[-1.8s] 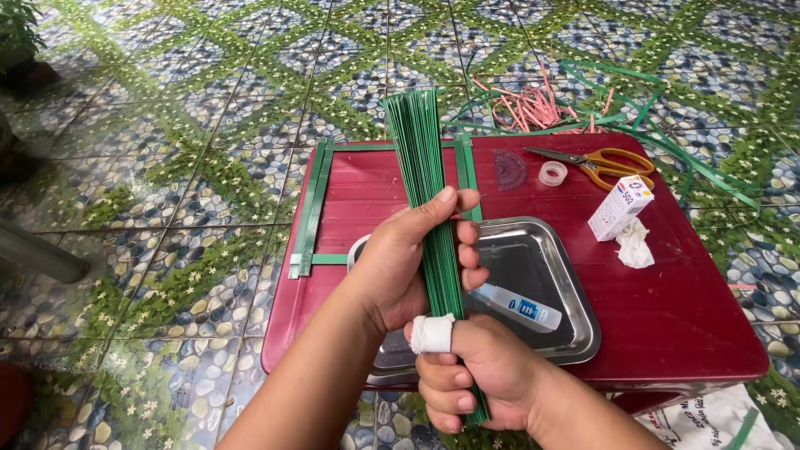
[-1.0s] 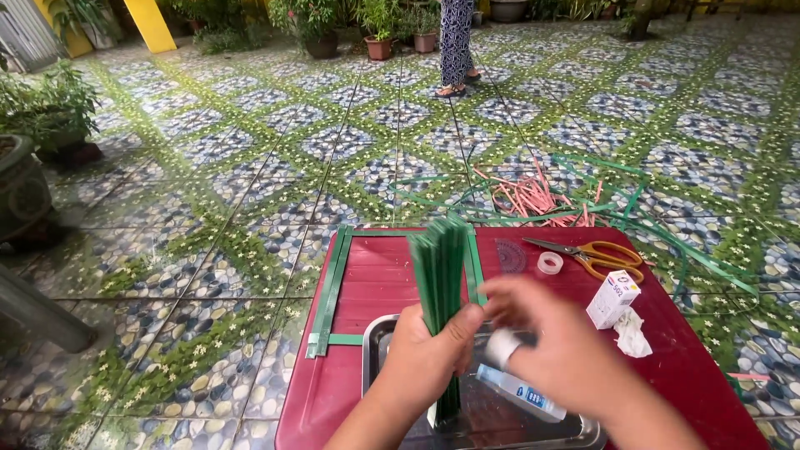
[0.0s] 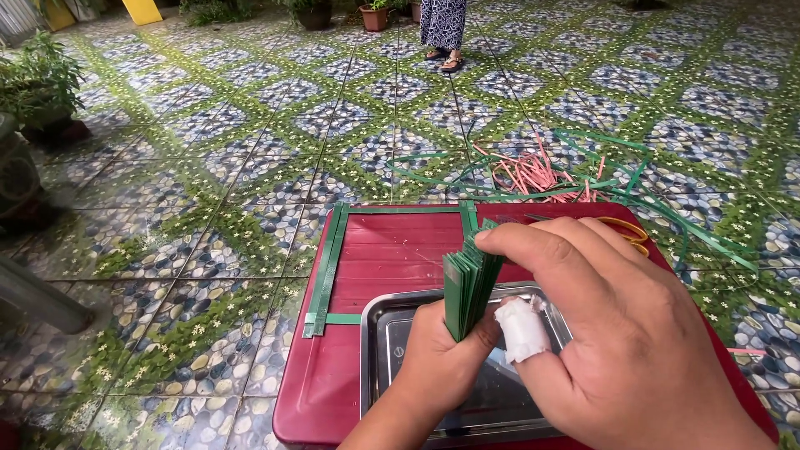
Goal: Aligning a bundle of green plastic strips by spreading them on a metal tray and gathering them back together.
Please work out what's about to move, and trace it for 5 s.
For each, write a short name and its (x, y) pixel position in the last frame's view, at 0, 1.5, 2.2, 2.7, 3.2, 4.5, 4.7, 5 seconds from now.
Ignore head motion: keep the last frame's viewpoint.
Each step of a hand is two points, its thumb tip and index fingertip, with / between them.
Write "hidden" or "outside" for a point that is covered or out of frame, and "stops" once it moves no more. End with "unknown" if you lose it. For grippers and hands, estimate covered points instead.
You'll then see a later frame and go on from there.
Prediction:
bundle of green plastic strips: (464, 315) (463, 315) (466, 323) (474, 326) (467, 311) (510, 300) (500, 299) (475, 305)
left hand: (505, 310)/(467, 344) (502, 309)/(491, 343) (510, 320)/(474, 350) (515, 325)/(478, 352) (499, 335)/(488, 316) (531, 372)/(492, 399) (523, 368)/(490, 401) (500, 354)/(471, 377)
right hand: (556, 329)/(489, 241) (528, 335)/(503, 217) (547, 295)/(512, 234) (513, 272)/(496, 226) (445, 307)/(446, 286) (507, 230)/(499, 234) (498, 233)/(494, 234) (460, 272)/(463, 265)

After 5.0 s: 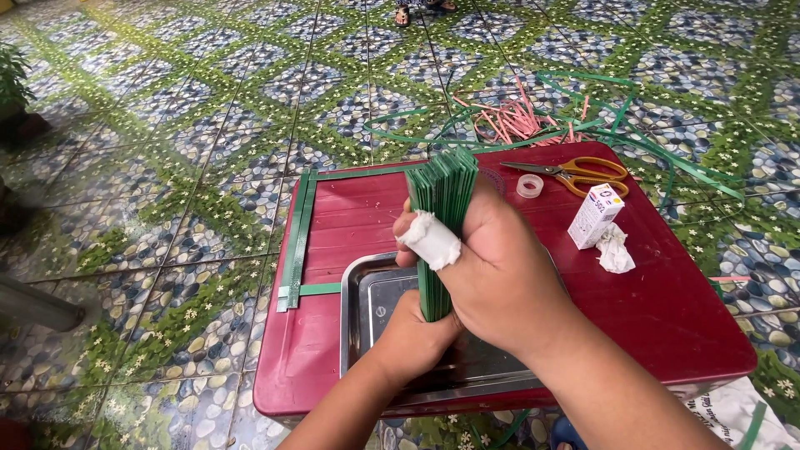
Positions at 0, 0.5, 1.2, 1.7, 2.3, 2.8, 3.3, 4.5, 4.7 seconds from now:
bundle of green plastic strips: (436, 260) (442, 260) (442, 261) (448, 266) (452, 267) (459, 276) (459, 274) (457, 284) (455, 285)
left hand: (472, 307)/(444, 333) (465, 341)/(473, 334) (477, 319)/(470, 337) (479, 311)/(460, 338) (481, 308)/(449, 328) (477, 328)/(460, 348) (478, 319)/(453, 330) (490, 310)/(476, 338) (493, 309)/(468, 350)
right hand: (405, 226)/(409, 218) (411, 219)/(416, 215) (413, 219)/(418, 215) (422, 227)/(428, 219) (397, 258)/(417, 167) (410, 227)/(422, 260) (409, 226)/(424, 277) (502, 199)/(475, 145) (493, 205)/(477, 155)

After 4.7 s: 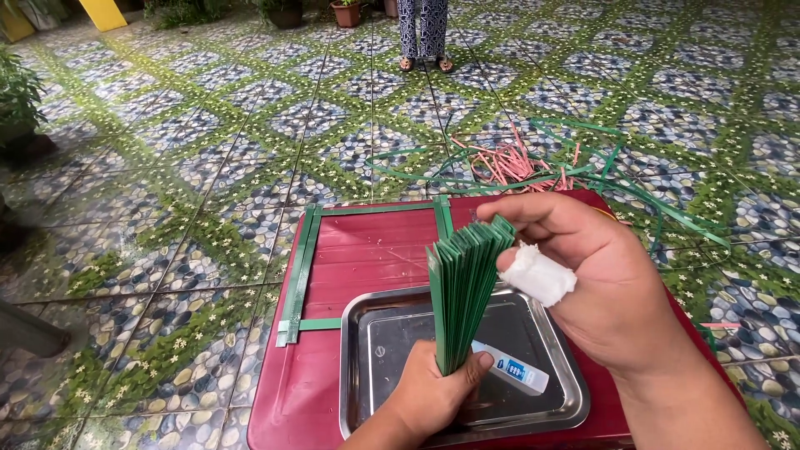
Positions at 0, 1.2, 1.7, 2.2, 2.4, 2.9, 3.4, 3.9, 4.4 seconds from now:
left hand: (493, 353)/(468, 393) (494, 357)/(469, 382) (492, 356)/(488, 373) (492, 357)/(487, 375) (489, 355)/(474, 379) (488, 354)/(455, 381) stops
right hand: (497, 257)/(483, 211) (496, 275)/(509, 226) (520, 248)/(512, 211) (521, 256)/(516, 226) (520, 248)/(508, 223) (545, 294)/(508, 219) (523, 319)/(506, 195) (534, 341)/(506, 209) (562, 320)/(507, 218)

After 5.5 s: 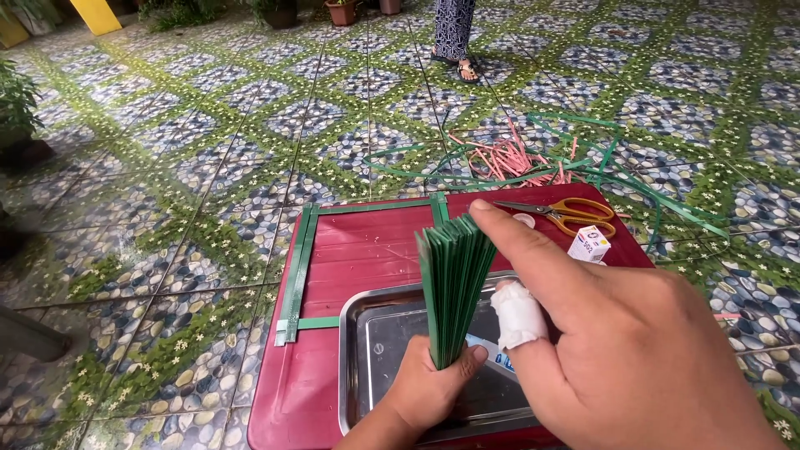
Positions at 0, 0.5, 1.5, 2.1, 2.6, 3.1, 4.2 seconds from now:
right hand: (559, 328)/(486, 204) (555, 322)/(491, 221) (534, 340)/(465, 210) (525, 340)/(461, 222) (524, 336)/(473, 228) (513, 341)/(439, 218) (512, 344)/(439, 231)

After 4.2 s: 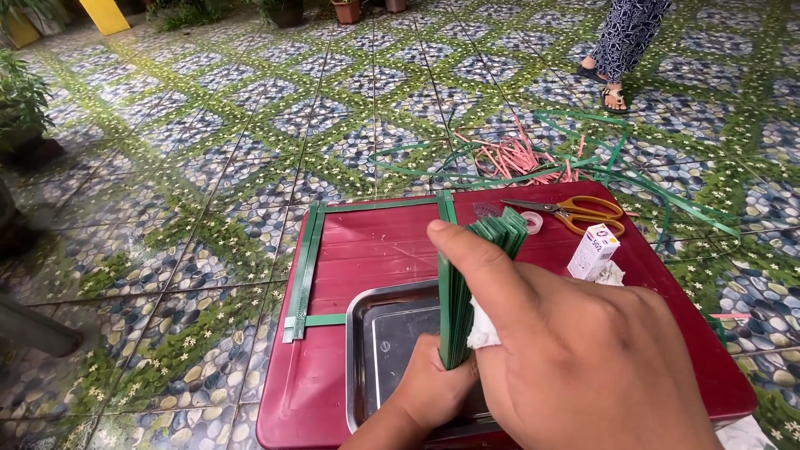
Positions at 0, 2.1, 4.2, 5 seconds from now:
bundle of green plastic strips: (456, 323) (497, 296) (490, 368) (490, 370)
left hand: (485, 351)/(449, 370) (551, 378)/(544, 418) unknown
right hand: (523, 340)/(450, 226) (468, 243)/(472, 252) (454, 345)/(486, 378) (455, 344)/(483, 372)

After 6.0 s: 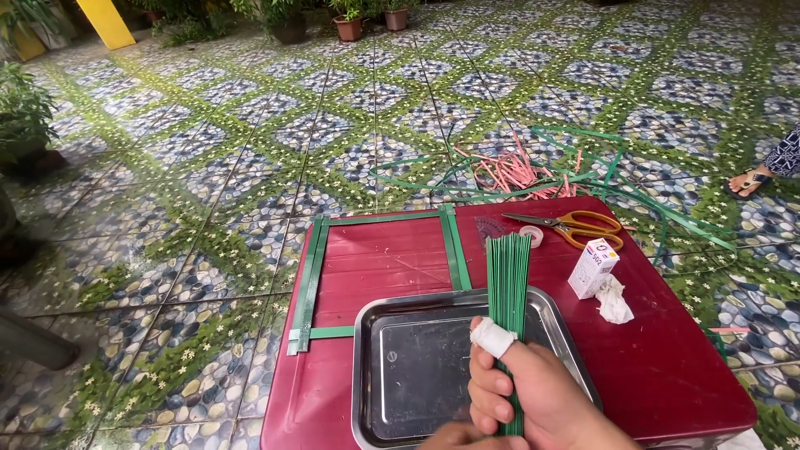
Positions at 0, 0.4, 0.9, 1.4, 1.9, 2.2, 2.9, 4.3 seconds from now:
bundle of green plastic strips: (508, 365) (497, 375) (488, 374) (509, 362) (510, 365) (519, 360) (507, 363) (347, 330)
single green plastic strip: hidden hidden (465, 371) (404, 358) (394, 354) stops
single green plastic strip: hidden hidden hidden (487, 365) (478, 372) (423, 358) (415, 361) (415, 361)
small glue bottle with blue label: hidden hidden hidden hidden hidden (481, 355) hidden (502, 364)
left hand: (523, 443)/(530, 447) (470, 388)/(461, 383) (471, 392)/(469, 376) (413, 344)/(409, 357) (487, 395)/(474, 385) (429, 362)/(418, 349) (502, 416)/(477, 373) (362, 346)/(368, 347)
right hand: (479, 317)/(486, 364) (473, 326)/(457, 353) (465, 341)/(440, 339) (482, 335)/(466, 346) (475, 339)/(463, 346) (488, 325)/(467, 334) (487, 315)/(461, 325) (520, 373)/(520, 337)

